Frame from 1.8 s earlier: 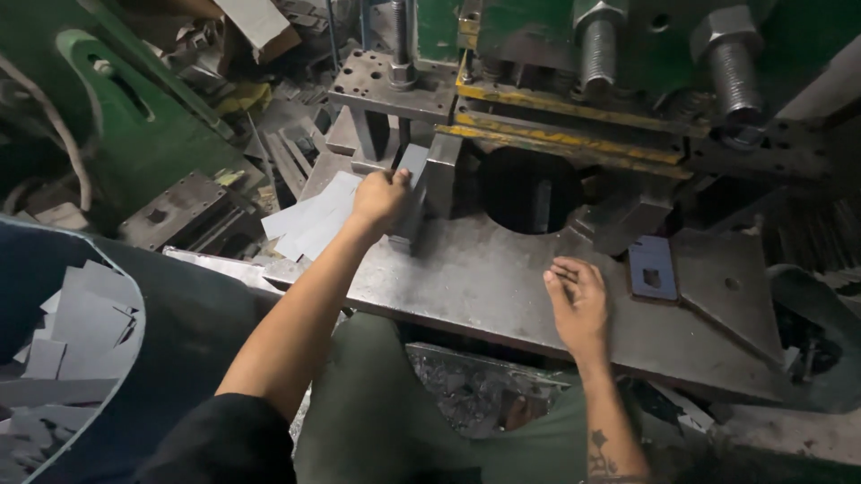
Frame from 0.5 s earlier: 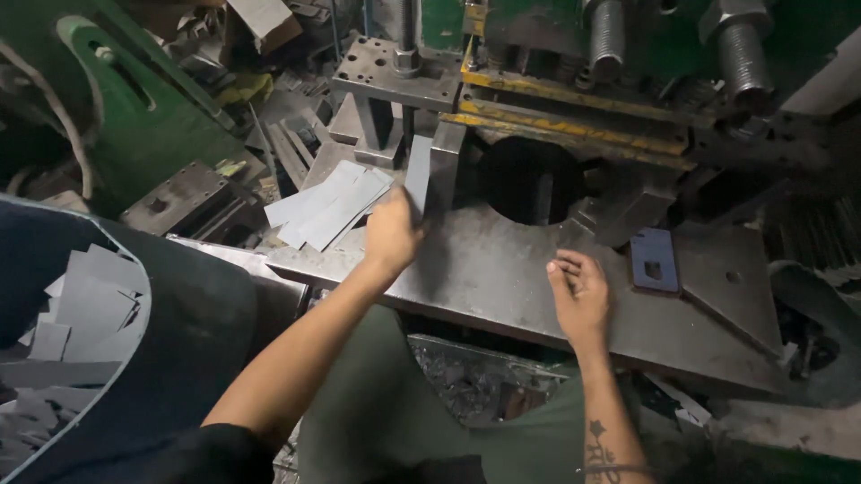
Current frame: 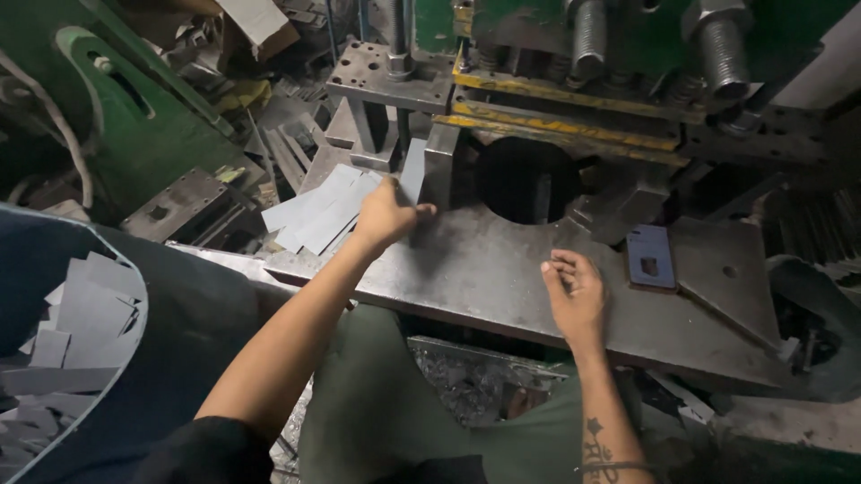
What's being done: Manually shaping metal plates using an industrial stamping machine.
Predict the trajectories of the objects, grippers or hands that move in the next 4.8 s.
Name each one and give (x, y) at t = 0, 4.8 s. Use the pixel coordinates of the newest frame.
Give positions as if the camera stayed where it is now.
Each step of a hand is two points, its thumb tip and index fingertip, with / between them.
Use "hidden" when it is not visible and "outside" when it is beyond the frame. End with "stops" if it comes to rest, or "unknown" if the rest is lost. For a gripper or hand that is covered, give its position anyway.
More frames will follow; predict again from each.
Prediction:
left hand: (432, 211)/(398, 192) (150, 381)/(162, 322)

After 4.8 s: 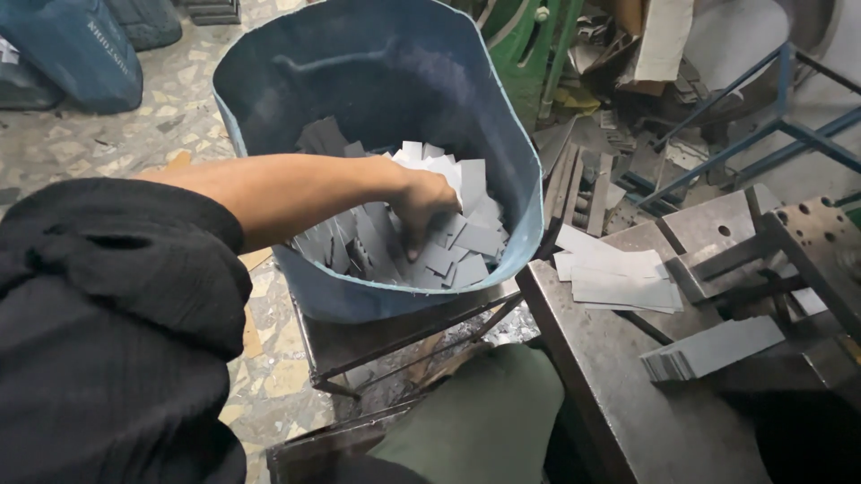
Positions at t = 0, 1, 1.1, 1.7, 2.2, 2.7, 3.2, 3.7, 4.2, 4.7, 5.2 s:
bundle of grey metal strips: (433, 231) (464, 68) (443, 66) outside outside outside outside outside outside outside outside
left hand: (413, 247)/(452, 218) (439, 86)/(447, 40) (423, 69)/(428, 20) outside (804, 351)/outside outside outside outside outside outside outside

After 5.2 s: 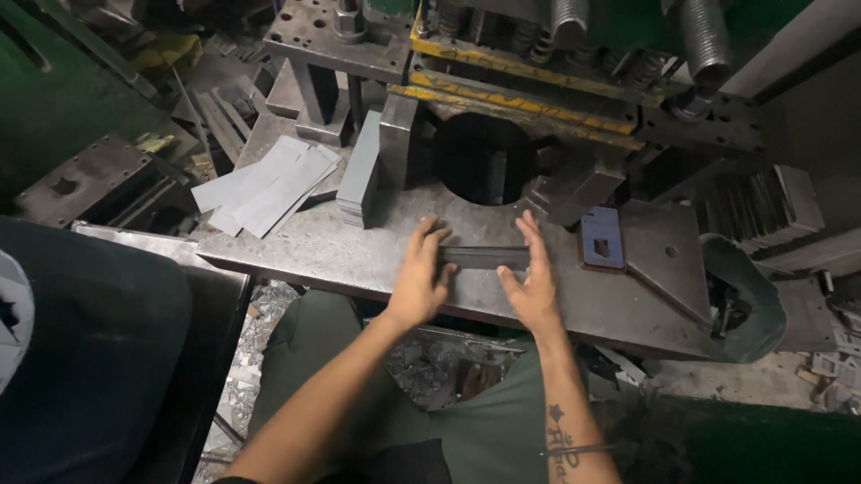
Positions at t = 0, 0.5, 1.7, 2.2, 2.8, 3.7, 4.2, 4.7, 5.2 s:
bundle of grey metal strips: (483, 257) (482, 257) (300, 151) (348, 139) (353, 145) (354, 140) (353, 142) (353, 147) (351, 152)
left hand: (455, 267)/(450, 233) (440, 273)/(447, 251) (307, 177)/(301, 179) (352, 144)/(343, 149) (365, 162)/(344, 150) (354, 172)/(335, 156) (365, 198)/(344, 154) (338, 207)/(354, 172) (354, 129)/(358, 117)
right hand: (500, 270)/(516, 221) (504, 270)/(527, 219) (510, 254)/(533, 217) (514, 257)/(528, 222) (517, 258)/(527, 224) (515, 257)/(528, 224) (513, 255)/(527, 224) stops

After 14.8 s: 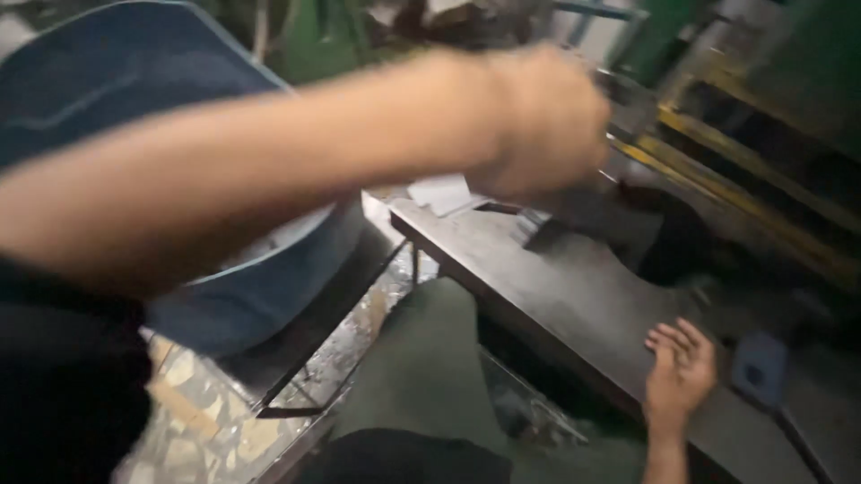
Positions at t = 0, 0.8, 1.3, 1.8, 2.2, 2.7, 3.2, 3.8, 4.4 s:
bundle of grey metal strips: (572, 195) (584, 298) (587, 315) (600, 313) (626, 323) (607, 321) (597, 319) (623, 320) (593, 271)
wide grey metal plate: hidden hidden hidden hidden hidden (516, 188) (473, 172) stops
left hand: (529, 167)/(521, 157) (604, 311)/(622, 308) (590, 311)/(605, 309) (565, 311)/(578, 277) (604, 317)/(613, 311) (483, 198)/(486, 196) (472, 190)/(475, 179) (571, 324)/(588, 271) (560, 276)/(554, 267)
right hand: (667, 341)/(684, 323) (658, 340)/(668, 316) (621, 336)/(630, 328) (631, 335)/(642, 319) (638, 339)/(656, 320) (639, 338)/(644, 328) (627, 335)/(632, 326) (648, 341)/(681, 313) (662, 335)/(703, 319)

